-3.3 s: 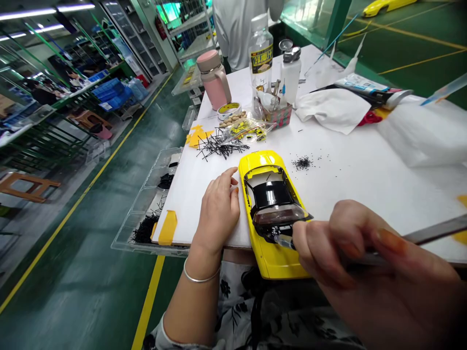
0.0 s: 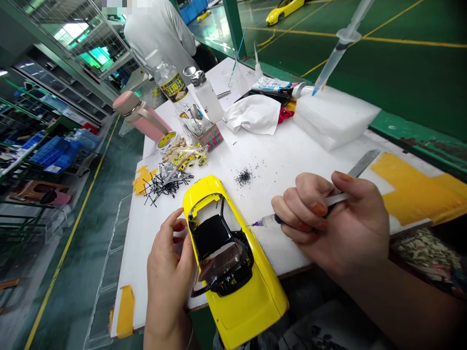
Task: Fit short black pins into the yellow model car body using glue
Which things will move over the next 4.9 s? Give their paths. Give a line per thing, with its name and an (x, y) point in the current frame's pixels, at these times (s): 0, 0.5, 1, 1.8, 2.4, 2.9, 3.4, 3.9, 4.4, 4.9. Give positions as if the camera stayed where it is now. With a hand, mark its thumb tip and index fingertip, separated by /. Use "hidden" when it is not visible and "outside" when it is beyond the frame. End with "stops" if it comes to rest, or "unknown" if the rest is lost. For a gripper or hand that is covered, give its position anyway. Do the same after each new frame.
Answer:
glue syringe with purple needle: hidden hidden hidden hidden (352, 189) hidden (336, 177) (327, 182) (333, 184) (328, 185)
metal tweezers: (343, 182) (346, 183) (350, 182) (357, 181) (398, 174) (345, 178) (336, 179) stops
left hand: (194, 230)/(183, 211) (194, 230)/(184, 210) (194, 232)/(182, 212) (195, 229)/(183, 210) (195, 230)/(184, 210) (196, 231)/(181, 210) (197, 230)/(179, 207) (200, 226)/(180, 205) (204, 232)/(182, 203) (200, 231)/(184, 203)
right hand: (332, 173)/(337, 216) (336, 174)/(337, 221) (406, 181)/(362, 226) (350, 162)/(343, 223) (421, 134)/(386, 211) (332, 156)/(334, 203) (320, 169)/(315, 194) (310, 169)/(317, 192) (318, 169)/(317, 196) (313, 169)/(319, 195)

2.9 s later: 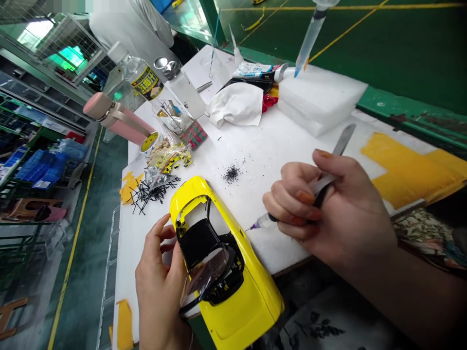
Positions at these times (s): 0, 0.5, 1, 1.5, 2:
right hand: (311, 147)/(319, 199) (302, 161)/(300, 188) (294, 162)/(303, 186) (302, 160)/(303, 191) (297, 161)/(306, 188)

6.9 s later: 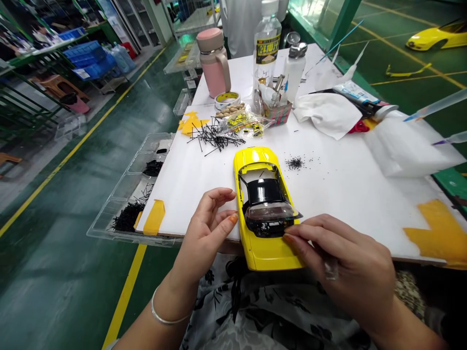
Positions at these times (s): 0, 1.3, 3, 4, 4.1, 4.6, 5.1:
metal tweezers: (321, 257) (302, 248) (432, 223) (356, 156) (348, 160) (343, 163) (344, 163)
left hand: (237, 213)/(232, 194) (256, 225)/(244, 179) (253, 224)/(238, 180) (244, 221)/(233, 194) (243, 220)/(234, 197) (243, 221)/(238, 203) (245, 223)/(241, 203)
right hand: (293, 231)/(289, 235) (291, 227)/(286, 231) (384, 198)/(344, 195) (315, 162)/(315, 161) (314, 164)/(314, 163) (313, 166)/(312, 168) (313, 166)/(312, 169)

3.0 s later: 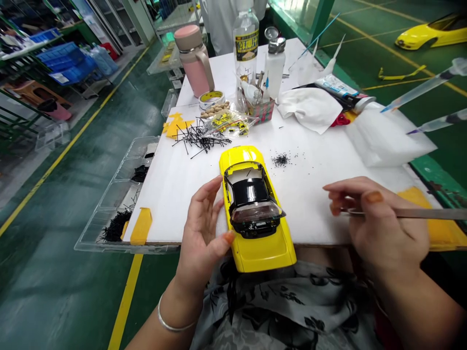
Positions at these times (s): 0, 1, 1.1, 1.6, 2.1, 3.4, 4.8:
metal tweezers: (405, 213) (336, 150) (329, 155) (325, 157) (326, 157) (325, 247) (338, 237)
left hand: (236, 227)/(220, 183) (231, 223)/(217, 197) (230, 222)/(219, 200) (230, 224)/(222, 206) (232, 225)/(226, 206) (231, 224)/(232, 212) (231, 225)/(233, 215)
right hand: (362, 191)/(325, 190) (298, 159)/(298, 157) (297, 161)/(298, 160) (296, 163)/(296, 165) (297, 162)/(296, 165) (300, 224)/(287, 223) (309, 217)/(293, 217)

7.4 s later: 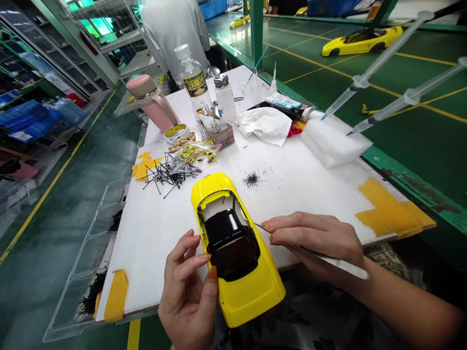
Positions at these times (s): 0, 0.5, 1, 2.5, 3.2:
yellow model car body: (235, 247) (236, 246) (236, 246) (215, 228) (208, 231)
metal tweezers: (312, 253) (327, 247) (335, 232) (260, 204) (220, 216)
left hand: (211, 266)/(208, 258) (183, 197)/(187, 186) (198, 158)/(200, 161) (236, 345)/outside (235, 348)/outside
right hand: (285, 237)/(268, 246) (283, 233)/(278, 236) (291, 223)/(293, 226) (236, 242)/(233, 238) (215, 249)/(213, 242)

